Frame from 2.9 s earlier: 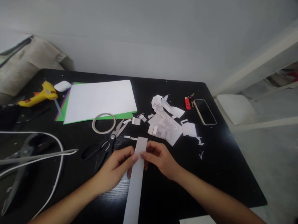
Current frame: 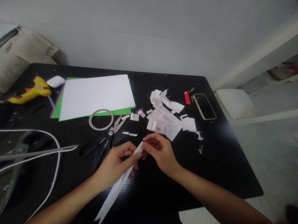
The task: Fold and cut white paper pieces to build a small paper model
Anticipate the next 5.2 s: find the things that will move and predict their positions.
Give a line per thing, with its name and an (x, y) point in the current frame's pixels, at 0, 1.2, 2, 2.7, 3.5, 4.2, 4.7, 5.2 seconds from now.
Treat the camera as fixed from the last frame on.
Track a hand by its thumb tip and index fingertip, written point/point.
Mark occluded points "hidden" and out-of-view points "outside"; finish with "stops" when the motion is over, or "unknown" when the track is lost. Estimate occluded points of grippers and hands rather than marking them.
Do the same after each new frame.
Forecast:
long white paper strip: (119, 184) (115, 186) (112, 188) (113, 181) (114, 180) (114, 189) (117, 180) (117, 184)
right hand: (140, 144)/(143, 142) (137, 157)/(138, 149) (137, 157)/(140, 150) (138, 158)/(140, 154) (135, 165)/(140, 154) (138, 159)/(140, 163) (142, 153)/(145, 157) (140, 148)/(144, 154)

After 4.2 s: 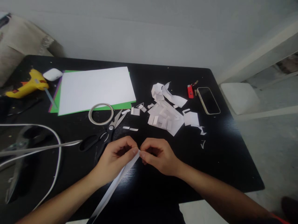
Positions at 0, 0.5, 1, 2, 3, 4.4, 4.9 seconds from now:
long white paper strip: (115, 183) (118, 174) (118, 177) (125, 167) (128, 162) (124, 168) (132, 155)
left hand: (138, 147)/(137, 154) (141, 147)/(138, 154) (143, 150)/(139, 158) (142, 148)/(142, 150) (141, 148)/(141, 147) (140, 146)/(141, 153) (140, 147)/(138, 152)
right hand: (139, 154)/(141, 158) (143, 147)/(146, 152) (141, 142)/(145, 148) (140, 143)/(143, 145) (140, 144)/(143, 144) (138, 146)/(141, 147) (150, 130)/(149, 136)

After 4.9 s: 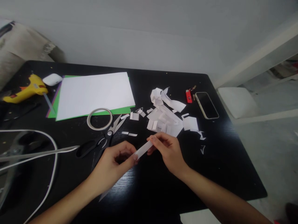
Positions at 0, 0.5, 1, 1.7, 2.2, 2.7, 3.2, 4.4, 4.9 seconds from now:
long white paper strip: (130, 162) (131, 165) (135, 160) (134, 163) (138, 153) (140, 154) (141, 153) (136, 163) (133, 167)
left hand: (139, 153)/(137, 158) (141, 154)/(142, 159) (139, 154)/(142, 150) (140, 155)/(139, 152) (139, 154)/(140, 149) (138, 154)/(141, 150) (138, 154)/(140, 153) (138, 155)/(139, 158) (138, 156)/(138, 159)
right hand: (149, 136)/(148, 141) (140, 152)/(142, 149) (141, 147)/(143, 149) (140, 149)/(144, 147) (143, 146)/(149, 142) (142, 149)/(146, 142) (142, 148)/(149, 140) (148, 138)/(147, 141) (145, 142)/(144, 144)

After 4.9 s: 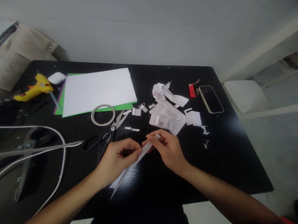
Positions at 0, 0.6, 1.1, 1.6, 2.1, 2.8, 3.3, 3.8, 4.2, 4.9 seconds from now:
long white paper strip: (136, 160) (139, 144) (138, 149) (147, 169) (146, 169) (154, 163) (155, 164) (155, 164) (155, 184) (155, 180)
left hand: (141, 150)/(141, 153) (136, 148)/(136, 141) (130, 149)/(130, 149) (136, 162)/(137, 162) (135, 141)/(132, 133) (137, 140)/(135, 144) (138, 141)/(135, 146) (135, 141)/(135, 139) (139, 148)/(137, 144) (140, 152)/(145, 144)
right hand: (147, 136)/(147, 138) (158, 125)/(158, 128) (150, 154)/(150, 151) (143, 173)/(141, 172) (137, 162)/(134, 150) (136, 152)/(137, 156) (138, 149)/(139, 159) (138, 151)/(139, 159) (137, 156)/(138, 157) (141, 147)/(144, 149)

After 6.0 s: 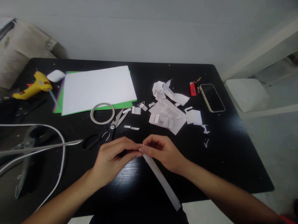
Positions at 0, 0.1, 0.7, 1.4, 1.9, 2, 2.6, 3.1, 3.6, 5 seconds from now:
long white paper strip: (160, 177) (160, 175) (161, 176) (159, 178) (160, 177) (160, 176) (160, 176) (156, 174) (159, 168) (158, 168)
left hand: (140, 154)/(142, 149) (140, 154)/(142, 149) (138, 151)/(143, 150) (139, 151)/(143, 147) (139, 152)/(142, 148) (139, 152)/(142, 149) (138, 150)/(140, 147) (135, 145)/(136, 150) (133, 144)/(135, 148) (135, 141)/(137, 147)
right hand: (139, 149)/(141, 150) (139, 150)/(141, 150) (139, 151)/(141, 151) (140, 149)/(142, 150) (139, 152)/(141, 149) (139, 152)/(142, 150) (140, 149)/(142, 149) (139, 150)/(139, 151) (140, 148)/(139, 153) (137, 149)/(137, 155)

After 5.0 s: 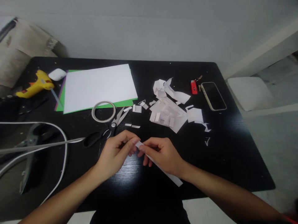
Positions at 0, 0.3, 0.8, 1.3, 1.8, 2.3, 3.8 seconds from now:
long white paper strip: (158, 165) (157, 163) (158, 163) (161, 167) (161, 167) (155, 163) (145, 151)
left hand: (136, 138)/(138, 144) (136, 138)/(137, 144) (134, 137)/(134, 145) (136, 141)/(139, 148) (139, 141)/(138, 147) (139, 139)/(137, 146) (138, 146)/(139, 147)

